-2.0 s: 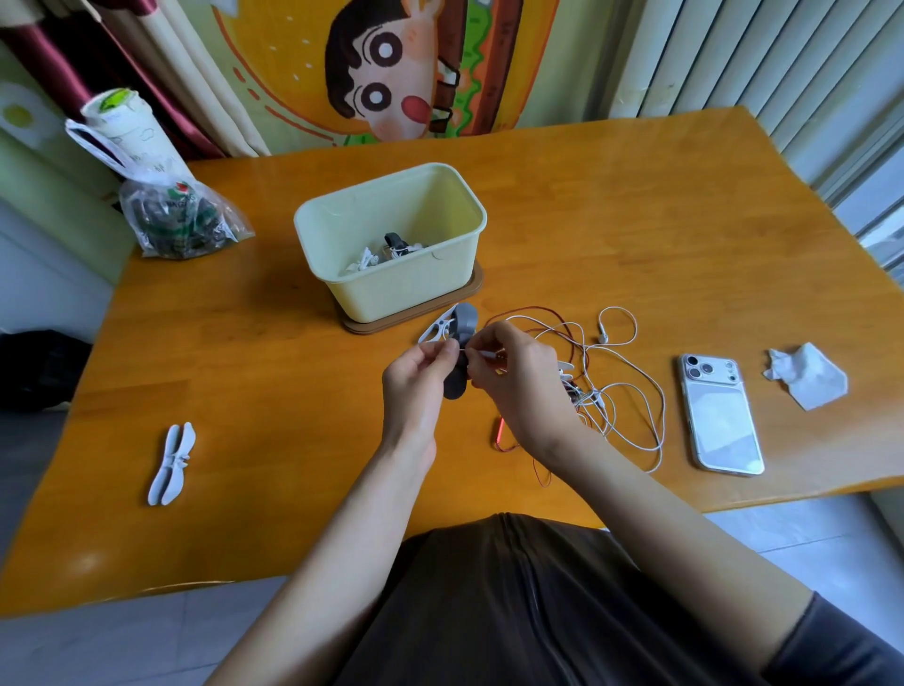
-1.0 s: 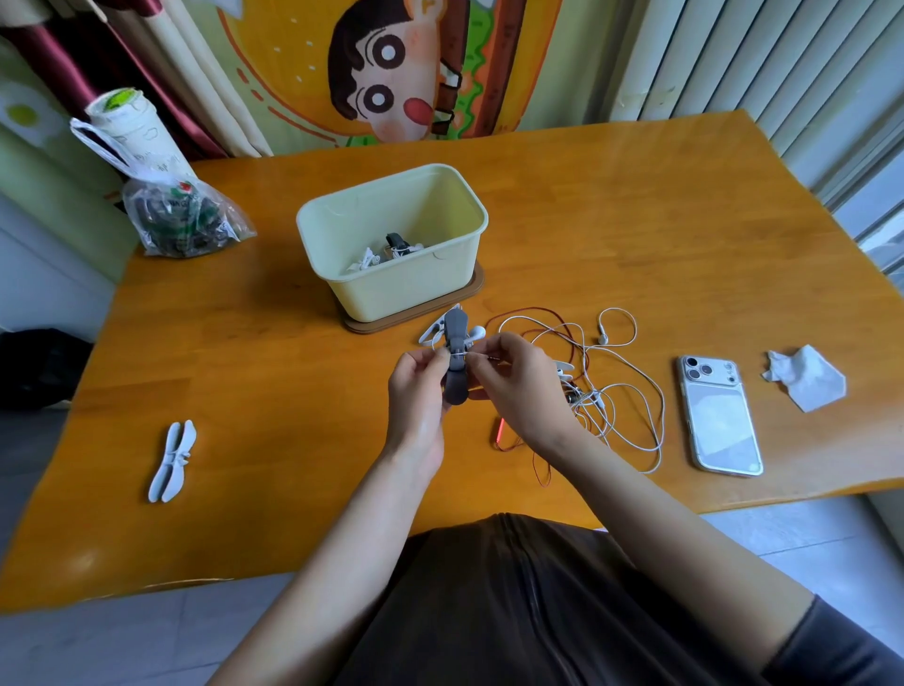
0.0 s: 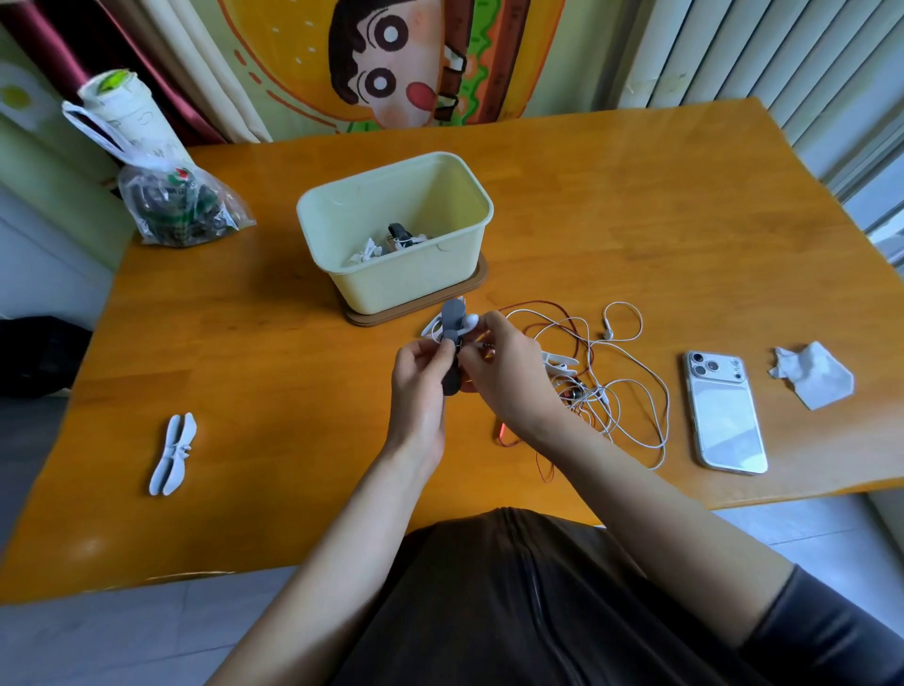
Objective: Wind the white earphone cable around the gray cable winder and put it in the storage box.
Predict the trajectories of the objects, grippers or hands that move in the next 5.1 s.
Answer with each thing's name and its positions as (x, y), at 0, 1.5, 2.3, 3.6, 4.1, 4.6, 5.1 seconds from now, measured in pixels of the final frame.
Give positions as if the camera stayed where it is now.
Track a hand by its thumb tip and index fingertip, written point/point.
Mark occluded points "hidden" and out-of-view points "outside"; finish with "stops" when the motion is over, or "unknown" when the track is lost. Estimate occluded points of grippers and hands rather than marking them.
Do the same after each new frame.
left hand: (447, 342)/(447, 341) (438, 355)/(441, 354) (431, 334)/(435, 338) (431, 348)/(437, 350) (448, 346)/(450, 348) (461, 350)/(465, 335) (443, 337)/(450, 338)

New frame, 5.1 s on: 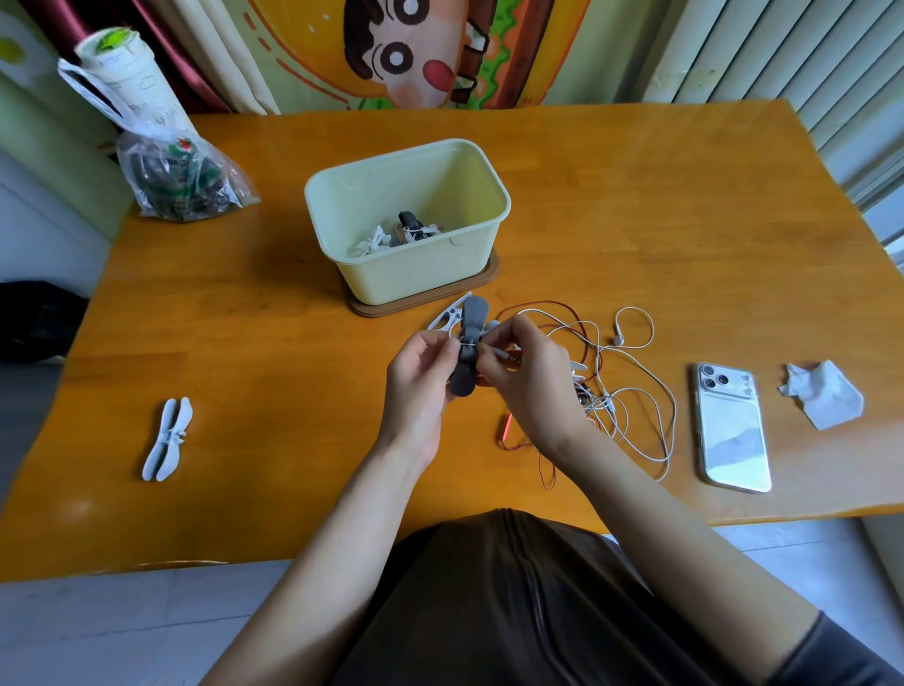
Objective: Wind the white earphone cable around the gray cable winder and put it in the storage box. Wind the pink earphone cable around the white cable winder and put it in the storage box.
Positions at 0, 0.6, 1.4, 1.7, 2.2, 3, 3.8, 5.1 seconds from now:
gray cable winder wound with white earphones: (468, 345) (462, 350) (465, 360) (458, 365) (458, 351) (456, 354) (393, 217) (354, 252)
left hand: (454, 340)/(462, 342) (443, 341)/(452, 341) (440, 352)/(449, 355) (435, 360)/(444, 361) (441, 347)/(448, 348) (453, 346)/(450, 342) (383, 229)/(377, 228) (336, 259)/(338, 256)
right hand: (476, 345)/(487, 345) (473, 347)/(477, 342) (477, 358)/(484, 357) (470, 363)/(476, 362) (469, 350)/(479, 343) (476, 349)/(473, 341) (406, 248)/(414, 251) (365, 242)/(361, 250)

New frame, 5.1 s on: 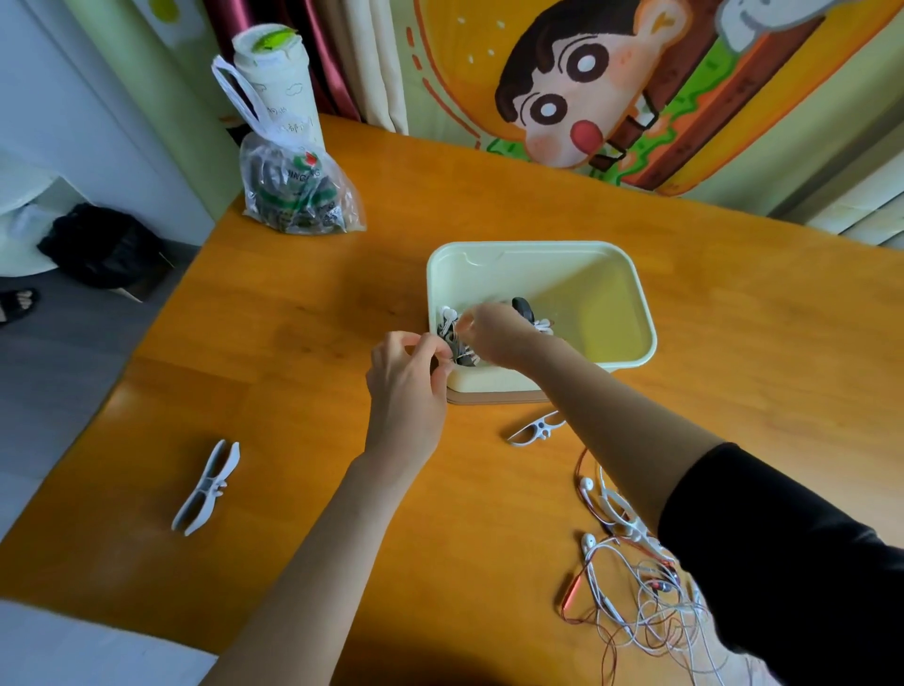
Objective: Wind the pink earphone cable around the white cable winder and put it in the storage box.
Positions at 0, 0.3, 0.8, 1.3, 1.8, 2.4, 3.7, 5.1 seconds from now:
pink-red earphone cable: (607, 580) (607, 580) (607, 580) (607, 580) (607, 580) (599, 582) (688, 482) (643, 475)
white cable winder: (538, 429) (538, 429) (531, 457) (506, 497) (483, 525) stops
left hand: (444, 360)/(447, 356) (429, 409)/(431, 391) (429, 508)/(439, 471) (416, 515)/(421, 478) (467, 533)/(457, 514) (471, 526)/(454, 501) (434, 459)/(444, 441) (401, 346)/(443, 368)
right hand: (473, 330)/(463, 331) (505, 348)/(499, 345) (553, 470)/(537, 435) (499, 502)/(511, 474) (595, 515)/(588, 484) (557, 530)/(563, 525) (699, 474)/(688, 490) (704, 474)/(697, 503)

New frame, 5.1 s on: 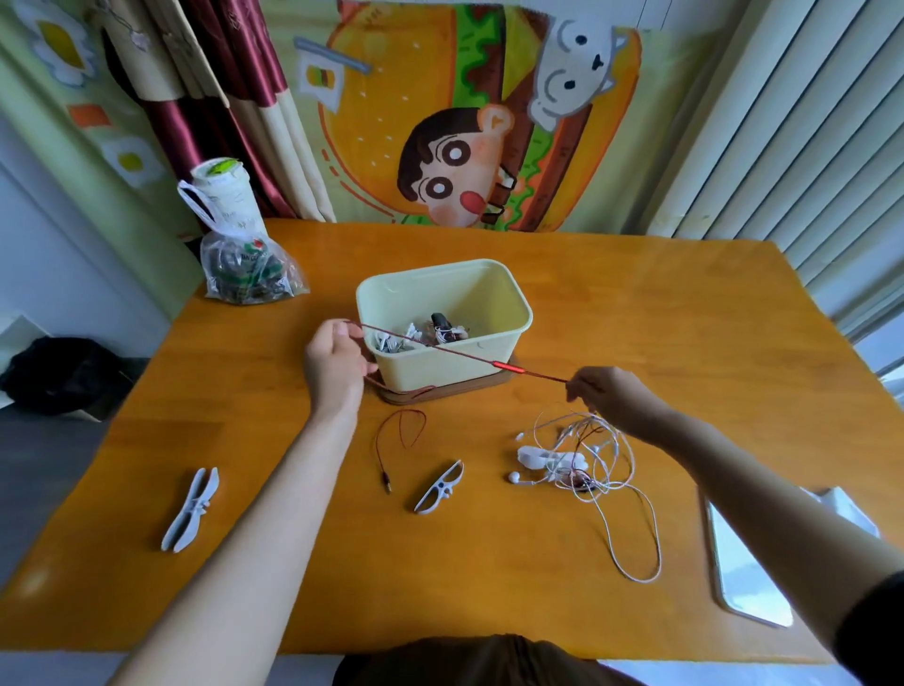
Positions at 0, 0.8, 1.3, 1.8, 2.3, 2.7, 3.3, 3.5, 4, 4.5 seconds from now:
pink-red earphone cable: (506, 368) (494, 358) (489, 438) (503, 396) (493, 445) (483, 432) (450, 437) (449, 442) (469, 442) (457, 443)
loose white earphones: (596, 467) (559, 461) (523, 476) (511, 473) (497, 482) (492, 469) (488, 464) (493, 481) (512, 478) (526, 499)
left hand: (334, 326)/(365, 334) (392, 311)/(415, 331) (518, 401)/(524, 409) (479, 379)/(495, 401) (509, 414)/(492, 445) (492, 404)/(489, 429) (414, 403)/(419, 425) (442, 403)/(452, 423) (452, 400)/(459, 420) (425, 398)/(436, 419)
right hand: (571, 384)/(568, 402) (555, 392)/(555, 410) (525, 403)/(515, 408) (520, 413)/(522, 392) (505, 440)/(514, 430) (506, 428)/(507, 410) (622, 411)/(606, 406) (590, 442)/(579, 435) (551, 404)/(539, 417) (597, 421)/(591, 425)

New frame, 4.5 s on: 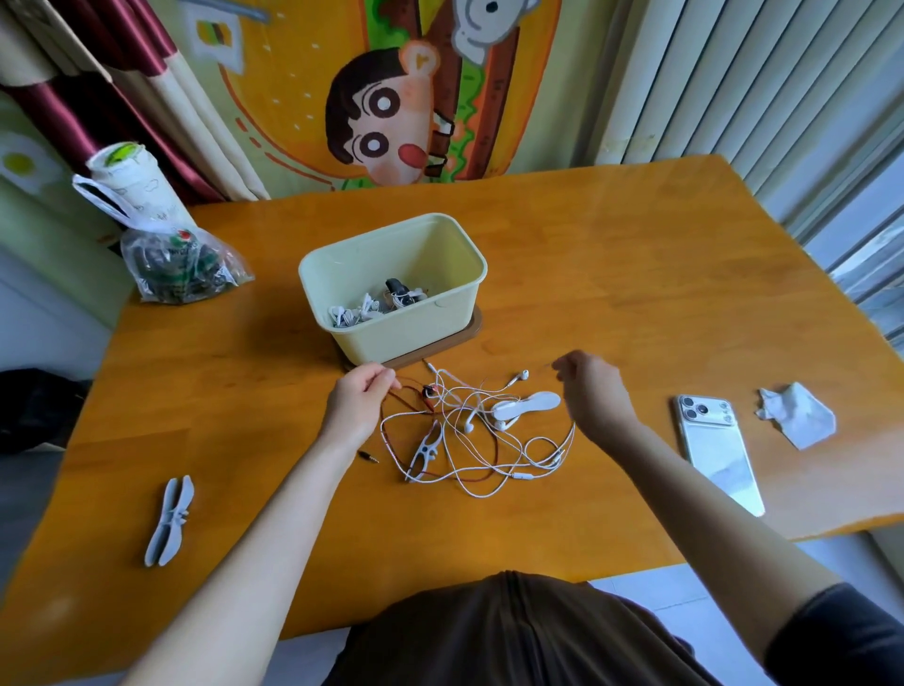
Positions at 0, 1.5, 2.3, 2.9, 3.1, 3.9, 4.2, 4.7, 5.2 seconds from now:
pink-red earphone cable: (424, 406) (454, 394) (471, 422) (461, 383) (474, 390) (433, 413) (433, 350) (476, 346) (464, 320)
white cable winder: (425, 450) (425, 450) (425, 447) (478, 429) (447, 385) (316, 454) stops
left hand: (387, 367)/(401, 386) (443, 360)/(461, 347) (428, 463)/(403, 443) (475, 430)/(482, 443) (443, 378)/(465, 391) (440, 379)/(450, 356) (337, 347)/(357, 362) (478, 331)/(487, 312) (308, 330)/(335, 339)
right hand: (563, 360)/(559, 365) (476, 381)/(479, 357) (489, 390)/(490, 401) (473, 331)/(470, 348) (491, 331)/(484, 351) (438, 372)/(439, 393) (506, 350)/(515, 373) (469, 318)/(497, 338) (619, 306)/(622, 327)

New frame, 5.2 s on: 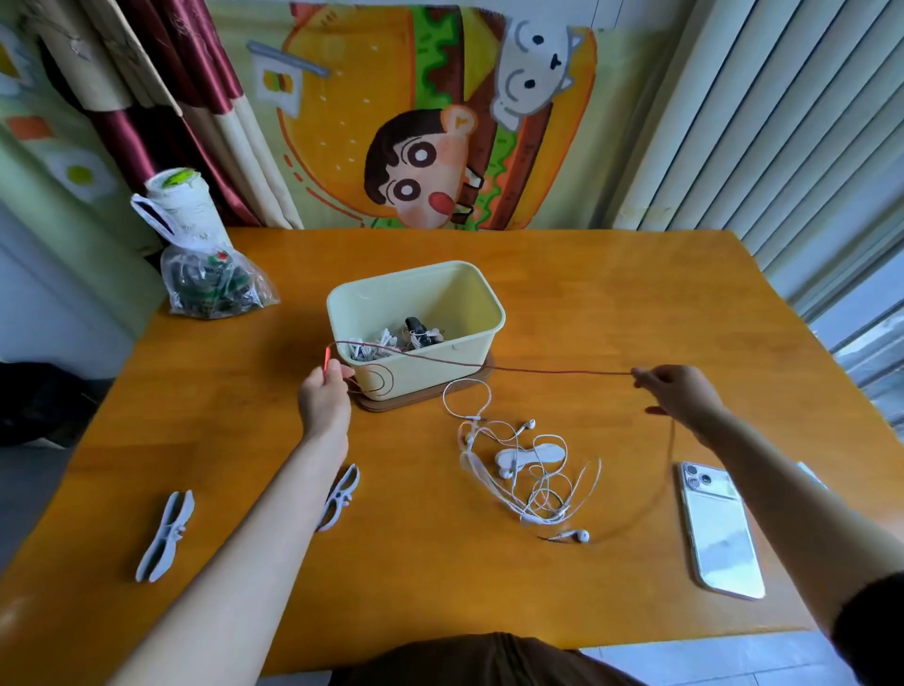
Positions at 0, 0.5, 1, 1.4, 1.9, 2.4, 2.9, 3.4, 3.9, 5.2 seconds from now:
pink-red earphone cable: (480, 366) (580, 379) (511, 427) (511, 362) (551, 397) (514, 400) (496, 410) (451, 426) (477, 449) (494, 449)
white cable winder: (339, 496) (339, 496) (339, 496) (339, 496) (339, 496) (360, 494) (376, 491) (389, 490) (442, 458) (449, 460)
left hand: (331, 361)/(356, 372) (423, 380)/(438, 367) (497, 384)/(502, 405) (417, 375)/(439, 382) (491, 395)/(491, 392) (469, 411)/(470, 417) (372, 479)/(366, 455) (402, 486)/(402, 504) (452, 458)/(464, 449) (441, 435)/(459, 437)
right hand: (631, 369)/(632, 389) (657, 219)/(668, 232) (496, 388)/(505, 403) (614, 348)/(614, 370) (489, 423)/(477, 397) (458, 433)/(457, 429) (467, 461)/(468, 473) (435, 391)/(430, 409) (484, 437)/(476, 443) (470, 437)/(462, 450)

